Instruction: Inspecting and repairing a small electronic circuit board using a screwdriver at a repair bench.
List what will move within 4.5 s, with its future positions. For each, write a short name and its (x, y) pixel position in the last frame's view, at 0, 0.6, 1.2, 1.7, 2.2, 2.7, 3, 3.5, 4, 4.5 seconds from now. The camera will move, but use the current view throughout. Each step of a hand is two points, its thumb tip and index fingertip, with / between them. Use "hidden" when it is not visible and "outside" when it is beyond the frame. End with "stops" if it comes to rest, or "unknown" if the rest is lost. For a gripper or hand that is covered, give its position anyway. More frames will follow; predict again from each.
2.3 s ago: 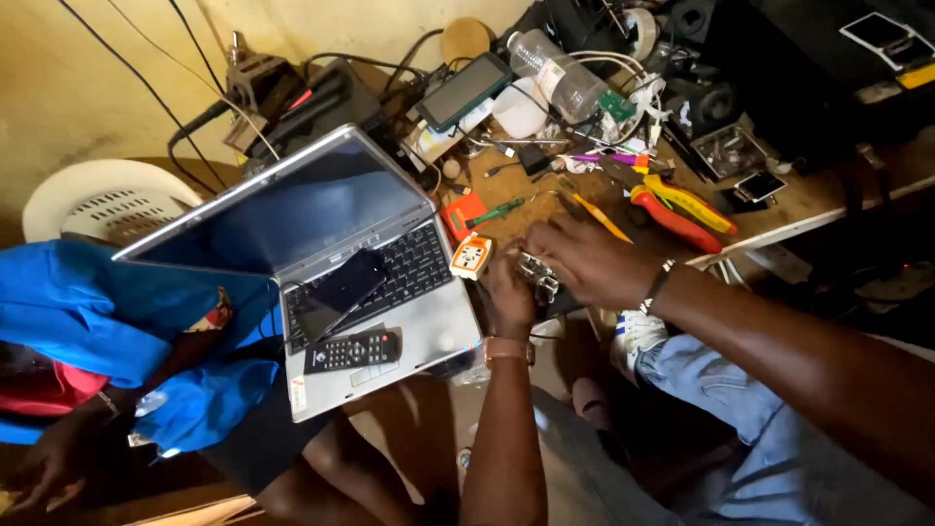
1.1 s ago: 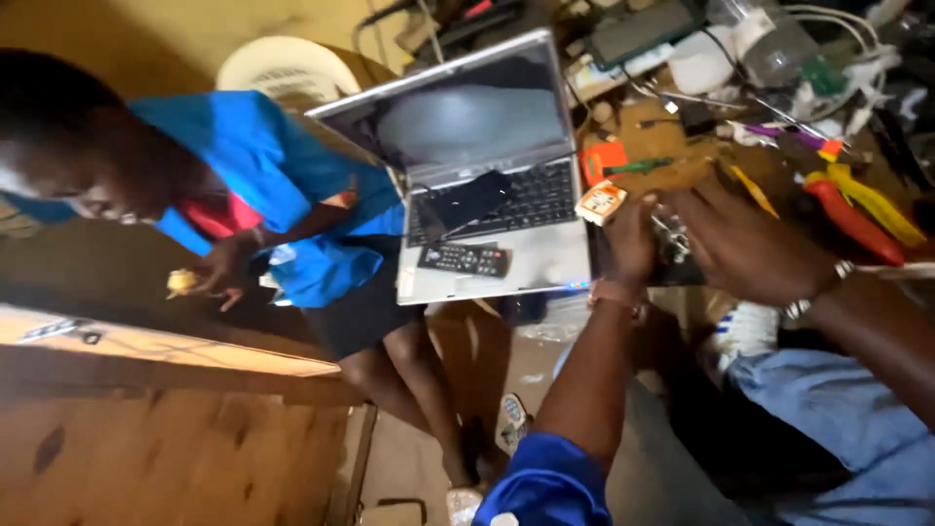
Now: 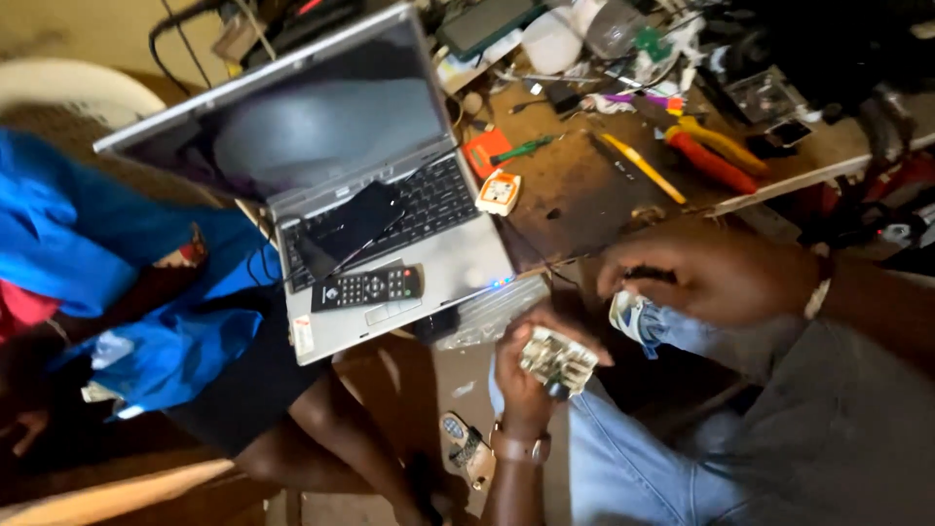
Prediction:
open white adapter housing with circuit board: (557, 362) (540, 352) (535, 346) (544, 340) (545, 316) (544, 317) (548, 320) (553, 322) (546, 326) (546, 327)
black-handled screwdriver: (650, 275) (613, 279) (585, 306) (581, 303) (587, 285) (586, 287) (587, 288) (584, 280) stops
left hand: (529, 331)/(564, 337) (524, 322)/(564, 334) (502, 324)/(526, 238) (494, 301)/(526, 245) (540, 297)/(546, 248) (539, 300)/(543, 248) (543, 325)/(541, 250) (537, 314)/(549, 253) (527, 296)/(552, 257) (522, 305)/(552, 254)
right hand: (620, 288)/(605, 296) (593, 318)/(594, 327) (548, 326)/(541, 325) (551, 323)/(550, 325) (571, 308)/(560, 306) (559, 320)/(567, 314) (563, 318)/(568, 312) (559, 302)/(558, 309) (553, 299)/(532, 289) (550, 302)/(535, 296)

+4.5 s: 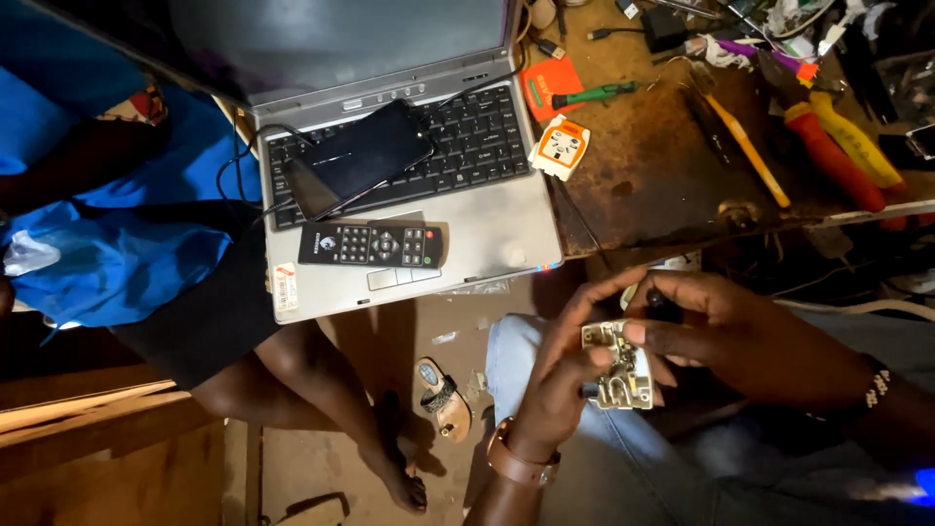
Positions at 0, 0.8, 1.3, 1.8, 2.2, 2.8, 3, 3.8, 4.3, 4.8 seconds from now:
open white adapter housing with circuit board: (617, 365) (618, 353) (597, 332) (593, 328) (589, 328) (587, 324) (587, 324) (582, 321) stops
black-handled screwdriver: (660, 305) (665, 299) (714, 307) (697, 335) (684, 326) (669, 342) (669, 342) (648, 329) (619, 329) (606, 313)
left hand: (609, 348)/(637, 270) (633, 355)/(632, 260) (603, 320)/(611, 276) (577, 328)/(594, 285) (563, 333)/(589, 283) (575, 328)/(588, 283) (590, 337)/(587, 283) (596, 326)/(581, 284) (567, 302)/(576, 282) (564, 297)/(573, 281)
right hand: (622, 330)/(590, 309) (630, 324)/(622, 319) (681, 327)/(661, 307) (668, 347)/(638, 308) (672, 341)/(652, 310) (654, 355)/(641, 327) (656, 359)/(640, 327) (639, 352)/(680, 344) (628, 344)/(594, 296) (624, 331)/(581, 289)

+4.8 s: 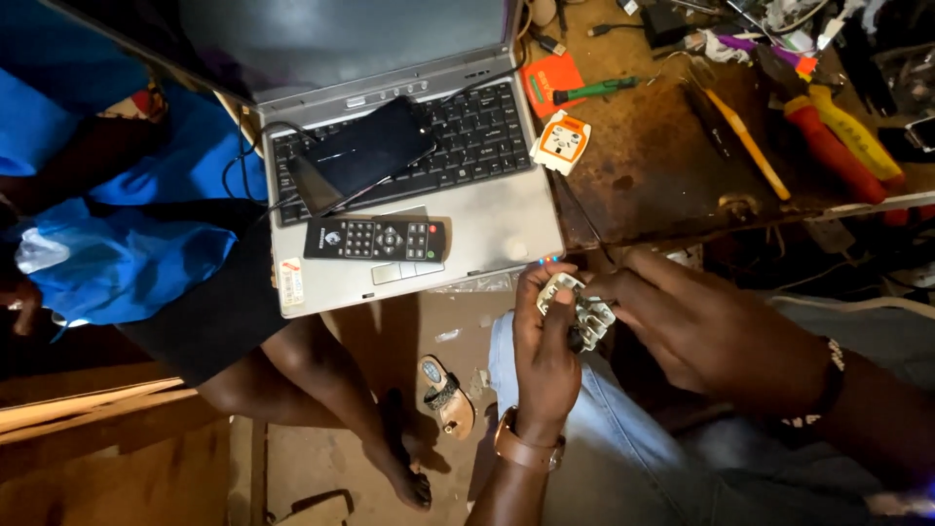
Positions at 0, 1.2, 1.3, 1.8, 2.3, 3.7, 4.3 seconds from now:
left hand: (565, 288)/(573, 272) (543, 287)/(572, 277) (540, 288)/(573, 278) (538, 287)/(573, 275) (530, 285)/(553, 272) (549, 321)/(559, 275) (556, 333)/(560, 275)
right hand: (623, 320)/(580, 279) (611, 313)/(584, 301) (612, 310)/(578, 273) (612, 309)/(576, 278) (610, 310)/(588, 291) (602, 309)/(583, 300) (602, 304)/(585, 297)

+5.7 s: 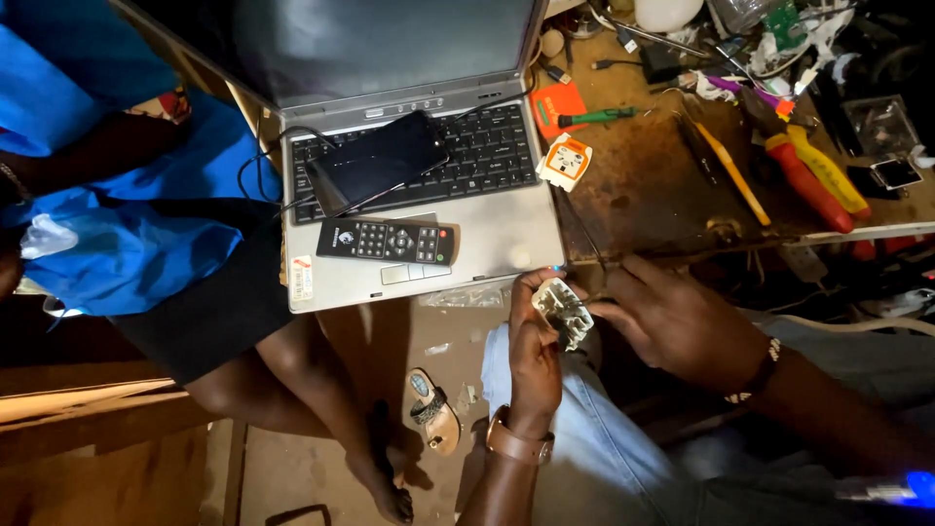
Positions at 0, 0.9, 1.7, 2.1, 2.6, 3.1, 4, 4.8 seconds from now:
open white adapter housing with circuit board: (562, 313) (563, 313) (565, 313) (564, 310) (566, 310) (563, 313) (574, 320) (603, 338)
black-handled screwdriver: (600, 301) (615, 296) (622, 293) (618, 296) (613, 301) (617, 303) (609, 304) hidden
left hand: (550, 335)/(555, 273) (549, 331)/(553, 274) (549, 329)/(551, 278) (551, 332)/(549, 272) (551, 332)/(549, 273) (548, 331)/(549, 275) (565, 340)/(568, 289) (598, 310)/(600, 292)
right hand: (587, 308)/(602, 298) (604, 297)/(591, 293) (601, 292)/(610, 282) (595, 297)/(599, 303) (594, 306)/(589, 301) (598, 307)/(589, 290) (602, 311)/(599, 312) (618, 326)/(591, 313)

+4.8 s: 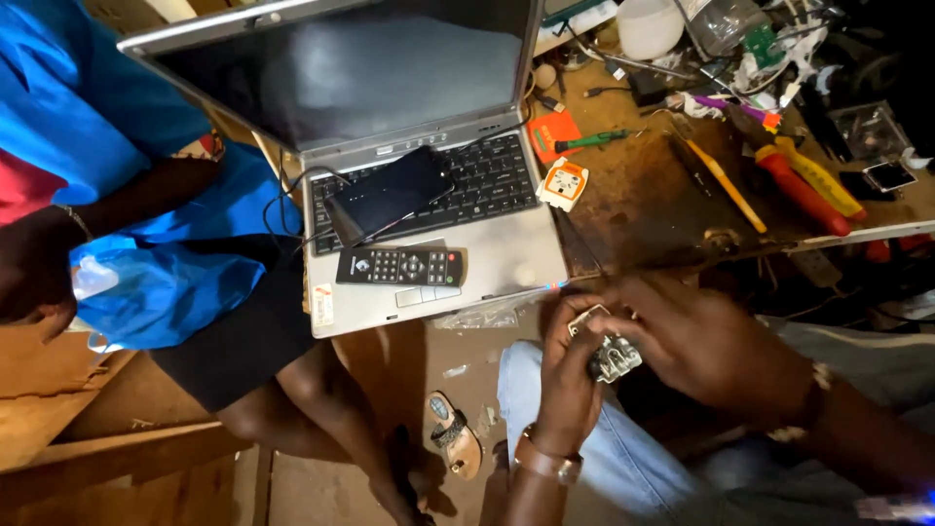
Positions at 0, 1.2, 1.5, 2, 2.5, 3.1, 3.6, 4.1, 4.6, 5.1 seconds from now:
open white adapter housing with circuit board: (606, 348) (595, 356) (594, 356) (595, 361) (605, 363) (596, 346) (588, 338) (583, 336) (558, 324) (558, 326)
black-handled screwdriver: hidden (695, 339) (695, 342) (691, 346) (684, 347) (670, 338) (658, 348) (645, 347) (595, 333) (610, 320)
left hand: (599, 321)/(601, 304) (584, 334)/(610, 317) (582, 345)/(609, 318) (588, 353)/(612, 320) (612, 372)/(619, 329) (622, 362)/(601, 318) (614, 347)/(589, 308) (613, 342)/(585, 307) (590, 325)/(560, 299) (582, 322)/(557, 303)
right hand: (615, 334)/(590, 323) (694, 320)/(686, 284) (691, 322)/(685, 286) (691, 332)/(683, 294) (693, 334)/(681, 298) (651, 357)/(641, 333) (659, 367)/(639, 345) (639, 374)/(626, 350) (601, 341)/(577, 327) (606, 337)/(598, 317)

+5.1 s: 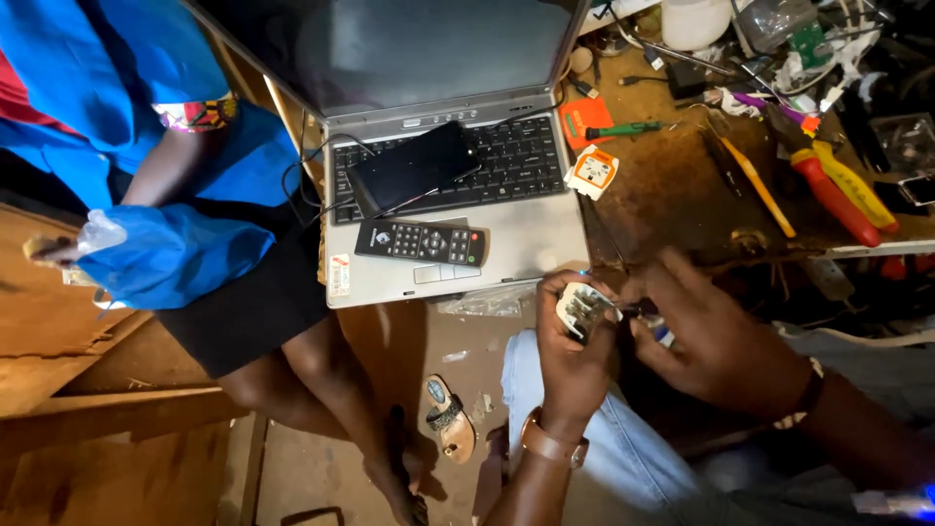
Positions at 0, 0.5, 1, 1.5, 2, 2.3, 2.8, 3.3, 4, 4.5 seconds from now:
black-handled screwdriver: (640, 308) (636, 302) (635, 308) (638, 313) (640, 306) (617, 305) (612, 306) (616, 306) (623, 304) (659, 300)
left hand: (612, 309)/(587, 288) (605, 311)/(577, 284) (603, 306)/(576, 286) (606, 304)/(586, 282) (603, 313)/(594, 287) (609, 309)/(596, 284) (603, 310)/(590, 279) (604, 313)/(588, 283) (604, 315)/(595, 276) (553, 288)/(601, 276)
right hand: (634, 326)/(627, 305) (631, 313)/(618, 295) (623, 319)/(614, 306) (622, 328)/(612, 309) (635, 322)/(635, 311) (636, 334)/(623, 318) (632, 333)/(619, 312) (642, 344)/(617, 324) (640, 301)/(633, 335) (638, 316)/(625, 300)

